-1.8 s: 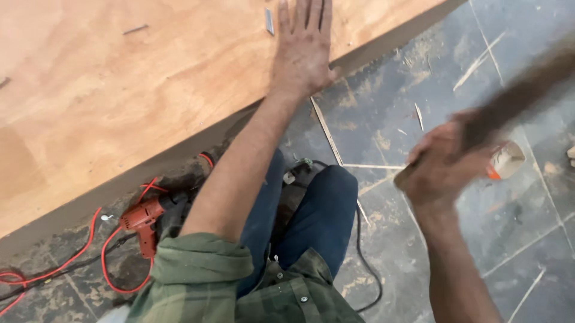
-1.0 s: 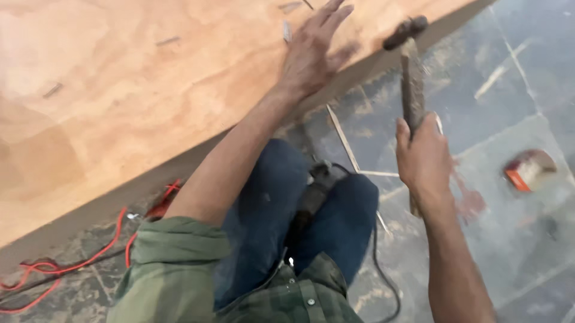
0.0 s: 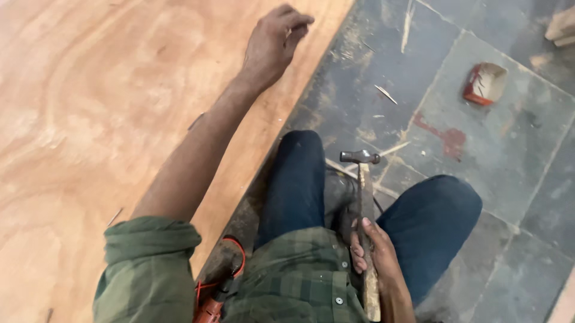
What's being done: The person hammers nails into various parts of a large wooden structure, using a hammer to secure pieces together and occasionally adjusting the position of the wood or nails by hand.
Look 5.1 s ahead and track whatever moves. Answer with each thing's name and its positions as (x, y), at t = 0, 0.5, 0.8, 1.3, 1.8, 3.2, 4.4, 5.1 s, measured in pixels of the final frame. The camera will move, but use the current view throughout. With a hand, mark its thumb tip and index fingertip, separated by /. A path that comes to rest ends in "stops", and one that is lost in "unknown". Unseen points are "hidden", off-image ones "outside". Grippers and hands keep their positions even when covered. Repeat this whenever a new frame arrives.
ball-peen hammer with wooden handle: (366, 215) (437, 188) (449, 131) (487, 27) outside outside outside (405, 109)
steel nail: (288, 32) hidden hidden hidden outside outside hidden hidden
steel nail: hidden (196, 123) (196, 123) (196, 123) (196, 123) (196, 123) (218, 124) (305, 2)
right hand: (364, 219)/(355, 234) (435, 204)/(423, 212) (452, 154)/(441, 161) (483, 68)/(479, 77) outside outside outside (400, 120)/(401, 131)

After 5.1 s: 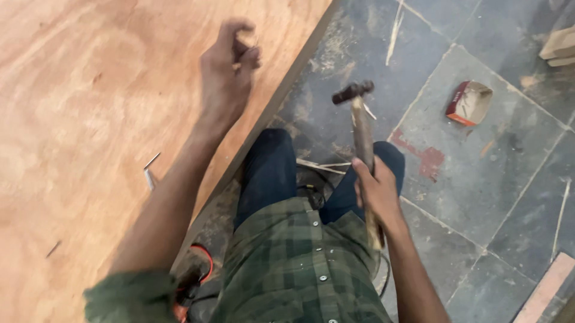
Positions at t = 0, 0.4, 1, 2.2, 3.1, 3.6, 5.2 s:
ball-peen hammer with wooden handle: (364, 148) (380, 198) (365, 206) (315, 153) (334, 145) (395, 168) (356, 186)
steel nail: (244, 41) (265, 47) (260, 92) (268, 91) (266, 94) (266, 99) (266, 99)
left hand: (251, 45)/(247, 34) (265, 52)/(265, 43) (262, 93)/(260, 87) (266, 94)/(265, 89) (264, 97)/(262, 94) (168, 147)/(148, 141) unknown
right hand: (356, 160)/(358, 169) (371, 206)/(371, 214) (358, 225)/(358, 231) (315, 180)/(331, 181) (332, 183)/(350, 181) (340, 178)/(352, 182) (348, 202)/(353, 212)

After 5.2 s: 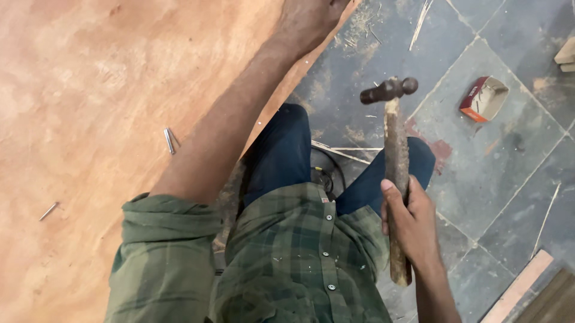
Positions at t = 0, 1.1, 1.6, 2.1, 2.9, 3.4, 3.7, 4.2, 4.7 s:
ball-peen hammer with wooden handle: (396, 166) (468, 66) (424, 63) (485, 41) (477, 39) (574, 95) (407, 84) (432, 64) (415, 180)
right hand: (386, 182)/(389, 194) (437, 93)/(441, 100) (425, 97)/(437, 102) (456, 72)/(464, 92) (454, 79)/(455, 93) (455, 91)/(465, 92) (397, 108)/(414, 118) (422, 86)/(436, 94) (407, 184)/(405, 193)

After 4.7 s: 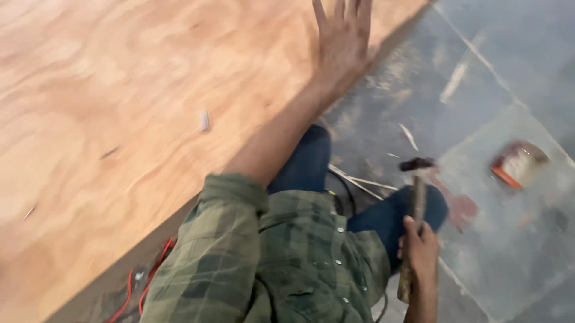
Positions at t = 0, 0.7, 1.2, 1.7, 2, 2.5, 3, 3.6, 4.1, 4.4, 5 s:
ball-peen hammer with wooden handle: (416, 215) (424, 215) (410, 195) (459, 138) (457, 110) (445, 111) (448, 104) (493, 27) outside outside outside
steel nail: hidden (215, 112) (235, 4) hidden hidden hidden hidden outside outside outside outside
left hand: (367, 55)/outside (216, 111)/(205, 112) (237, 14)/(231, 8) outside outside outside outside outside outside outside outside
right hand: (407, 216)/(405, 227) (420, 214)/(412, 220) (404, 194)/(397, 203) (446, 146)/(444, 154) (446, 122)/(440, 129) (436, 125)/(430, 134) (438, 117)/(434, 123) (475, 60)/(473, 65) (449, 18)/(465, 22) outside (456, 14)/(469, 27)

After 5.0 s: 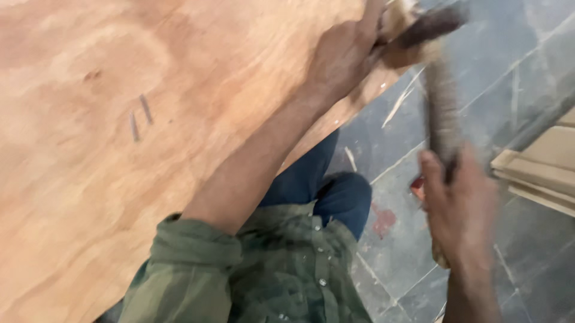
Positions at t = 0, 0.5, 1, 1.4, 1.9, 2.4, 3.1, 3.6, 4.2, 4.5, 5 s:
ball-peen hammer with wooden handle: (442, 121) (500, 127) (520, 137) (528, 155) (411, 115) (428, 124) (405, 119) (403, 161) (387, 144) (389, 141) (416, 117)
steel nail: (134, 127) (134, 127) (134, 127) (134, 127) (134, 127) (134, 127) (134, 127) (134, 127) (154, 98) (163, 85) hidden
left hand: (381, 44)/(378, 6) (351, 21)/(357, 4) (359, 18)/(359, 12) (362, 20)/(362, 13) (366, 15)/(363, 2) (365, 16)/(361, 4) (357, 16)/outside (224, 79)/(217, 55) (153, 114)/(147, 103) (160, 83)/(160, 68) outside
right hand: (429, 150)/(436, 160) (450, 155)/(459, 151) (435, 145)/(448, 149) (432, 153)/(453, 154) (412, 149)/(439, 149) (417, 151)/(433, 158) (411, 150)/(424, 153) (386, 181)/(397, 190) (375, 169)/(396, 174) (391, 175)/(412, 177) (431, 155)/(455, 130)

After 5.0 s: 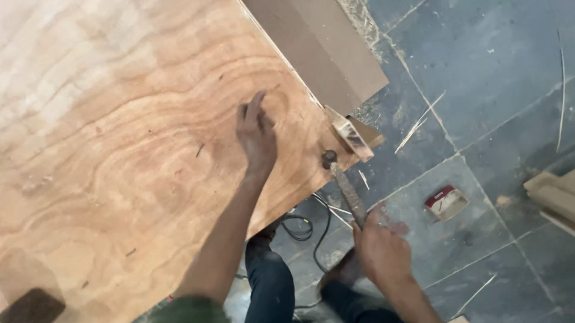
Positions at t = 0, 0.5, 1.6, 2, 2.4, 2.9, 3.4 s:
ball-peen hammer with wooden handle: (351, 199) (378, 191) (355, 77) outside outside outside outside
left hand: (256, 120)/(260, 101) (300, 70)/(277, 63) (298, 72)/(260, 59) outside/(194, 6) outside outside outside/(209, 5)
right hand: (353, 227)/(377, 209) (397, 205)/(403, 207) (346, 74)/(347, 91) outside outside outside outside

